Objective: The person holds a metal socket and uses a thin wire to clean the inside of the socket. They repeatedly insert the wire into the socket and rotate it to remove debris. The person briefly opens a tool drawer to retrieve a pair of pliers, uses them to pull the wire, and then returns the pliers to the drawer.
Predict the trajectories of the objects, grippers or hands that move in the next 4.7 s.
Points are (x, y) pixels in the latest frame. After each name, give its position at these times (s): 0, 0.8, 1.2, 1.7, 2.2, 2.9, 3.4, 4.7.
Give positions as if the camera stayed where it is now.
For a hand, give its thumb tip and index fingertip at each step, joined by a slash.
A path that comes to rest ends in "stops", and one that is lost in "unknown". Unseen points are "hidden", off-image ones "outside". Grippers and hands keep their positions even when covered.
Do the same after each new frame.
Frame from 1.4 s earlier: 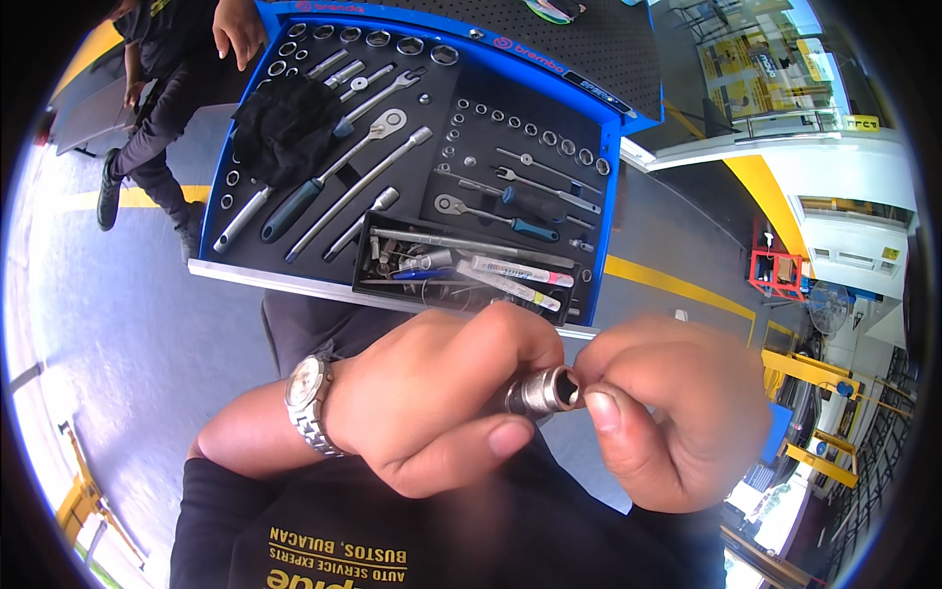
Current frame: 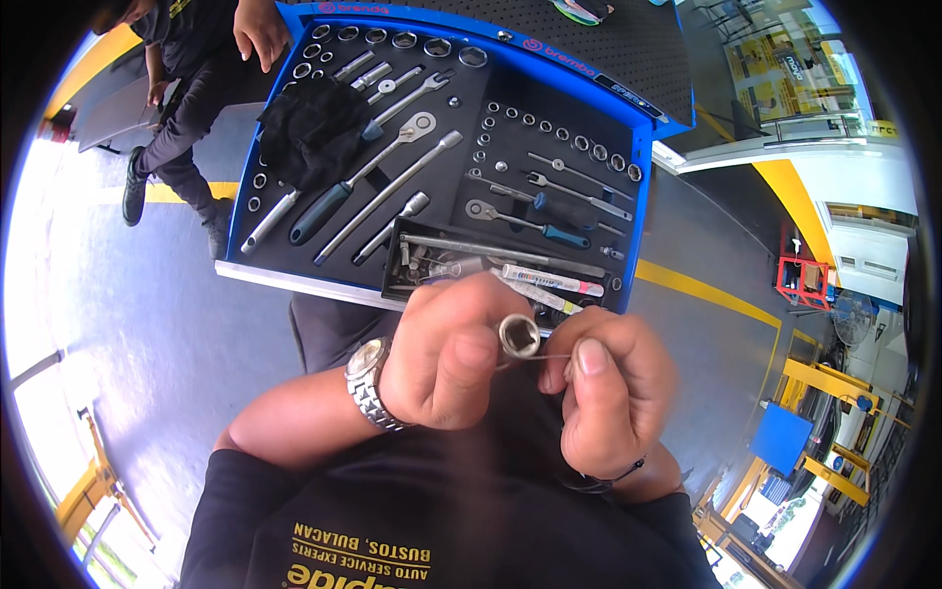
metal socket: (518, 336) (518, 425) (516, 408) (476, 394) (485, 393) (499, 393) (498, 388) (527, 417)
thin wire: (553, 358) (567, 410) (548, 418) (516, 395) (540, 449) (554, 424) (561, 411) hidden
left hand: (467, 357)/(509, 332) (388, 487)/(526, 403) (407, 466)/(531, 388) (477, 429)/(472, 387) (452, 417)/(464, 410) (409, 417)/(492, 399) (399, 409)/(488, 399) (479, 471)/(530, 405)
right hand: (581, 348)/(567, 356) (576, 398)/(587, 397) (559, 396)/(582, 398) (529, 387)/(561, 376) (559, 456)/(557, 418) (583, 381)/(549, 369) (559, 409)/(560, 384) (541, 439)/(567, 400)

